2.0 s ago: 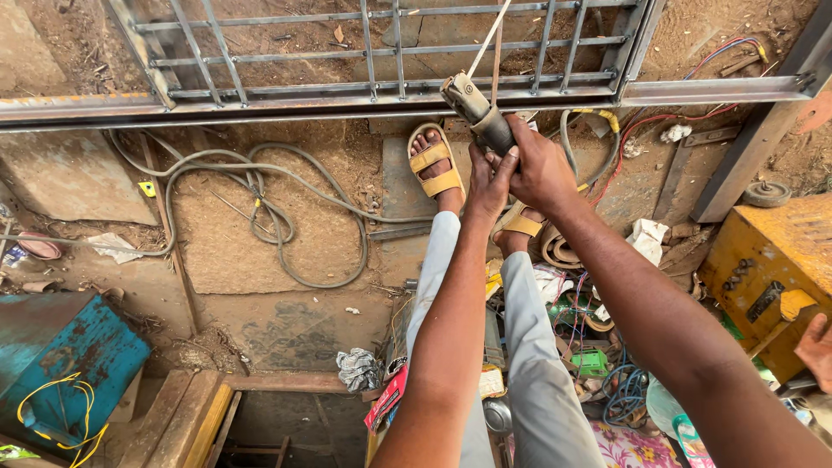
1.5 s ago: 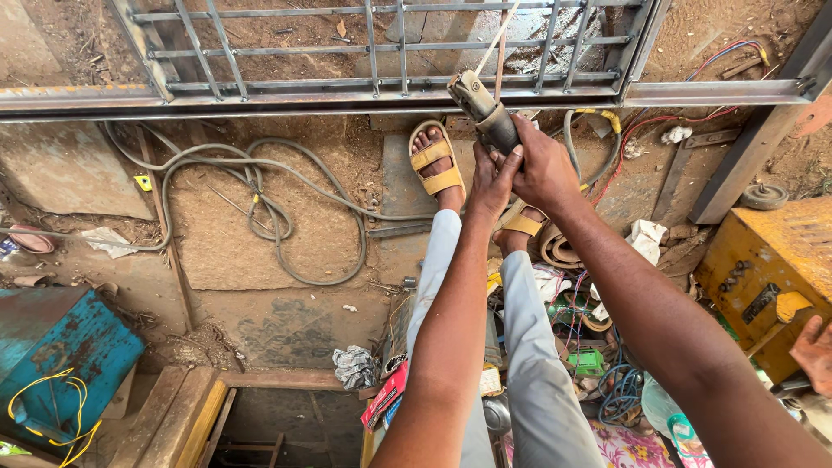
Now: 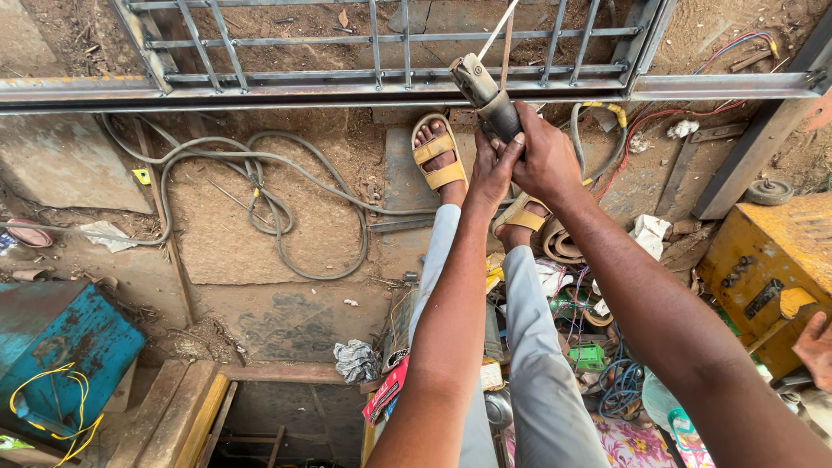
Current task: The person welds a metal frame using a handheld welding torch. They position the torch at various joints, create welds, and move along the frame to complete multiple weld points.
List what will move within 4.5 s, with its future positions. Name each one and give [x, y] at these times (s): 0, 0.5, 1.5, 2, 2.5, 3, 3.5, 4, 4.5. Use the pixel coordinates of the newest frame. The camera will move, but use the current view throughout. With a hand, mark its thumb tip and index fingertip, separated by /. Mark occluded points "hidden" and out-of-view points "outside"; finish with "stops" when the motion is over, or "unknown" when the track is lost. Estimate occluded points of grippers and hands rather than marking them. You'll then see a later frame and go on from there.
welding electrode holder with black grip: [491, 107] [483, 102] [726, 84] [735, 72] [734, 66] [736, 62] [741, 58] stops
left hand: [528, 123]/[502, 101] [521, 117]/[499, 91] [662, 123]/[672, 83] [690, 96]/[690, 57] [691, 87]/[690, 47] [694, 89]/[695, 46] [701, 87]/[700, 44] [710, 83]/[707, 41] [712, 81]/[706, 40]
right hand: [492, 139]/[514, 97] [486, 133]/[507, 89] [679, 98]/[711, 71] [740, 44]/[751, 30] [743, 35]/[748, 22] [748, 34]/[751, 17] [746, 33]/[747, 21] [751, 32]/[748, 18] [748, 31]/[742, 22]

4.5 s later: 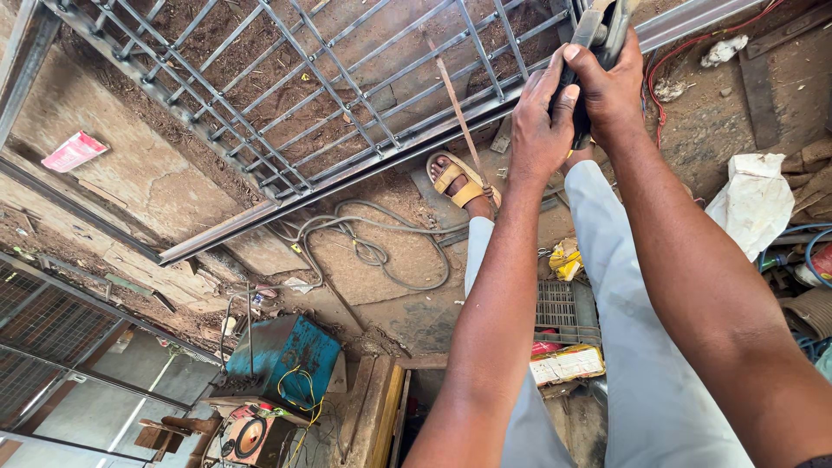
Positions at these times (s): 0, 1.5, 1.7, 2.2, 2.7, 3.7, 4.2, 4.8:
welding electrode holder with black grip: [598, 44] [633, 43] [633, 43] [635, 38] [635, 35] [637, 29] [532, 56] [406, 100]
left hand: [577, 83]/[561, 46] [605, 82]/[593, 40] [606, 82]/[592, 39] [605, 82]/[594, 38] [608, 77]/[595, 35] [610, 71]/[594, 29] [515, 114]/[506, 87] [411, 132]/[419, 102]
right hand: [567, 42]/[590, 13] [604, 34]/[622, 10] [605, 34]/[623, 7] [605, 33]/[622, 7] [607, 29]/[625, 1] [606, 20]/outside [528, 106]/[554, 42] [420, 128]/[408, 73]

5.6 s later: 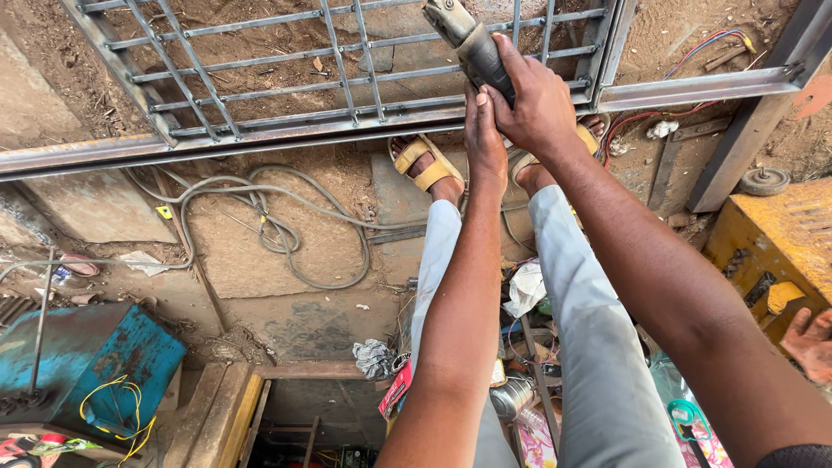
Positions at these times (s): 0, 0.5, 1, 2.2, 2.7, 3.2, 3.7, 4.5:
welding electrode holder with black grip: [478, 52] [475, 48] [472, 47] [449, 66] [444, 57] stops
left hand: [479, 73]/[476, 44] [474, 72]/[472, 44] [471, 72]/[469, 45] [452, 90]/[448, 60] [447, 79]/[444, 50] stops
right hand: [476, 85]/[493, 15] [473, 83]/[491, 12] [472, 82]/[487, 11] [453, 98]/[461, 31] [447, 91]/[454, 25] [443, 89]/[450, 19] stops

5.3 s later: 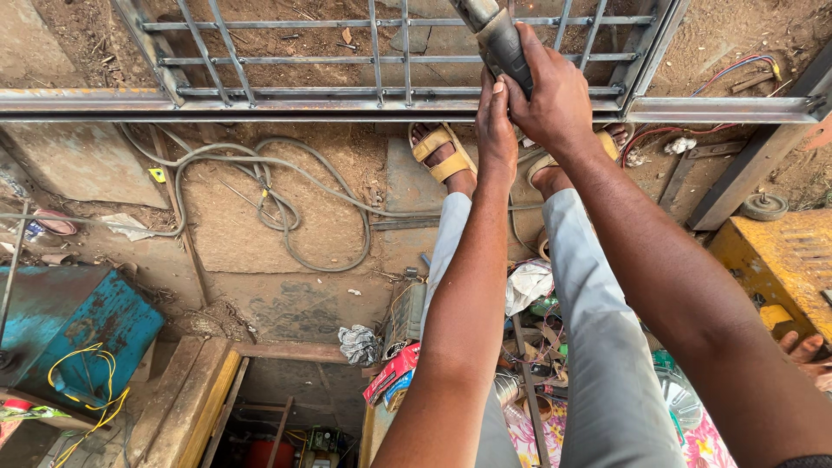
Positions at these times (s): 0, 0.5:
welding electrode holder with black grip: [498, 36] [586, 32]
left hand: [497, 68]/[489, 43] [540, 72]/[539, 42]
right hand: [496, 75]/[518, 5] [557, 62]/[608, 12]

